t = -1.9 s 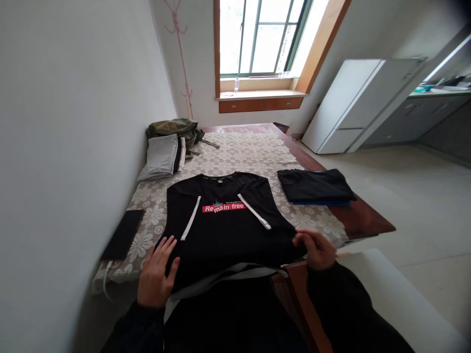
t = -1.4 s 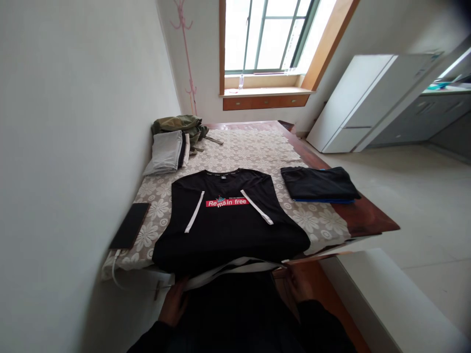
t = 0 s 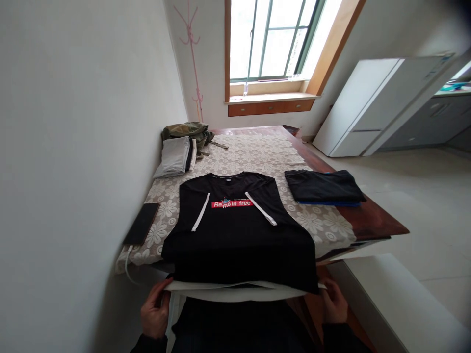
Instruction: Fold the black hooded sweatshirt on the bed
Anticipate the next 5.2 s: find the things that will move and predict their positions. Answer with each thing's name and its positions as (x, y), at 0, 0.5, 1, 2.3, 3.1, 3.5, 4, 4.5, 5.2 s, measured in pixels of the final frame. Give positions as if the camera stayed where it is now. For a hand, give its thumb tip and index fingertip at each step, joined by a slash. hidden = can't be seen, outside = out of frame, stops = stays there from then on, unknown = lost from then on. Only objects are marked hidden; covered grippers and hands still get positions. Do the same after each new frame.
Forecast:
black hooded sweatshirt: (235, 233) (235, 239) (239, 228) (232, 210) stops
left hand: (169, 291)/(170, 282) (162, 286)/(162, 284) (141, 233)/(136, 231) (181, 173)/(177, 175) (182, 178)/(186, 177) (186, 178)/(186, 173) (187, 179)/(185, 172) (229, 201)/(231, 190) (230, 198)/(231, 187)
right hand: (318, 286)/(319, 285) (337, 308)/(338, 306) (365, 220)/(364, 216) (274, 170)/(277, 171) (277, 171)/(273, 173) (274, 174)/(270, 170) (276, 177)/(269, 170) (236, 195)/(228, 188) (224, 178)/(223, 175)

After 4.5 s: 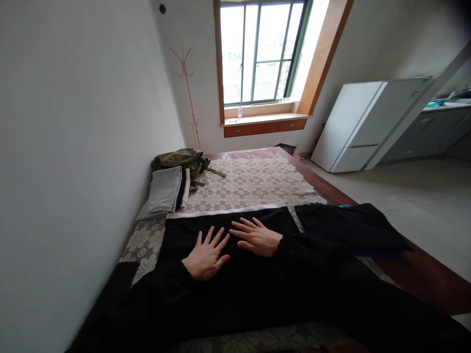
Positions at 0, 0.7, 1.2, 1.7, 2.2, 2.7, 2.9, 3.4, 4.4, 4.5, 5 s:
left hand: (230, 258)/(232, 238) (231, 252)/(232, 233) (233, 257)/(236, 235) (235, 261)/(236, 237) (214, 235)/(214, 220) (187, 220)/(190, 213) (188, 220)/(190, 221) (185, 220)/(187, 217) (208, 232)/(211, 222) (211, 235)/(213, 221) (200, 232)/(198, 217)
right hand: (238, 248)/(228, 235) (222, 218)/(221, 214) (223, 216)/(223, 216) (226, 212)/(224, 213) (226, 218)/(222, 216) (248, 211)/(246, 209) (247, 208)/(245, 209) (245, 208)/(244, 206) (231, 230)/(228, 219) (228, 233)/(226, 218) (251, 228)/(250, 213)

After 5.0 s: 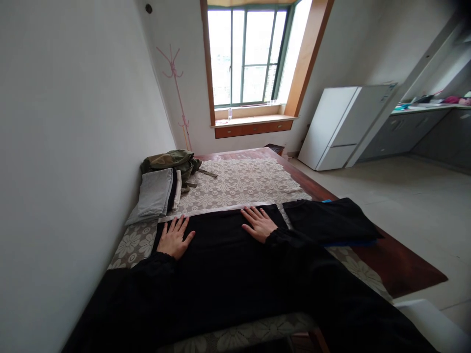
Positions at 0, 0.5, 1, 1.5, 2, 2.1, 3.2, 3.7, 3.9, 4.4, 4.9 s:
black hooded sweatshirt: (224, 263) (224, 263) (224, 263) (224, 263) (224, 263) (226, 263) (227, 264) (229, 273) (234, 295) (227, 249) (224, 249)
left hand: (192, 233)/(189, 218) (224, 258)/(224, 237) (178, 248)/(174, 234) (144, 345)/(143, 307) outside outside outside/(133, 344) outside outside (142, 243)/(144, 241) (156, 237)/(156, 237)
right hand: (242, 226)/(241, 212) (226, 247)/(220, 229) (261, 227)/(261, 214) (319, 310)/(312, 278) (342, 314)/(335, 301) (341, 315)/(334, 302) (334, 302)/(328, 292) (358, 315)/(350, 306) unknown

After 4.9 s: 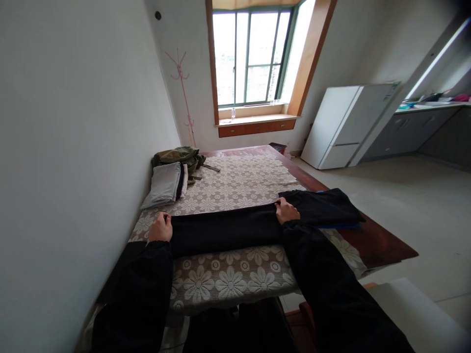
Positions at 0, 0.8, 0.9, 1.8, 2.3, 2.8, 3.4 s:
left hand: (168, 217)/(168, 217) (170, 216)/(168, 217) (169, 217)/(167, 215) (223, 226)/(221, 212) (221, 224)/(218, 212) (205, 224)/(198, 213) (193, 231)/(186, 219)
right hand: (276, 204)/(276, 202) (277, 205)/(277, 203) (277, 204)/(278, 200) (226, 225)/(226, 212) (226, 225)/(227, 212) (256, 219)/(258, 208) (263, 221)/(264, 209)

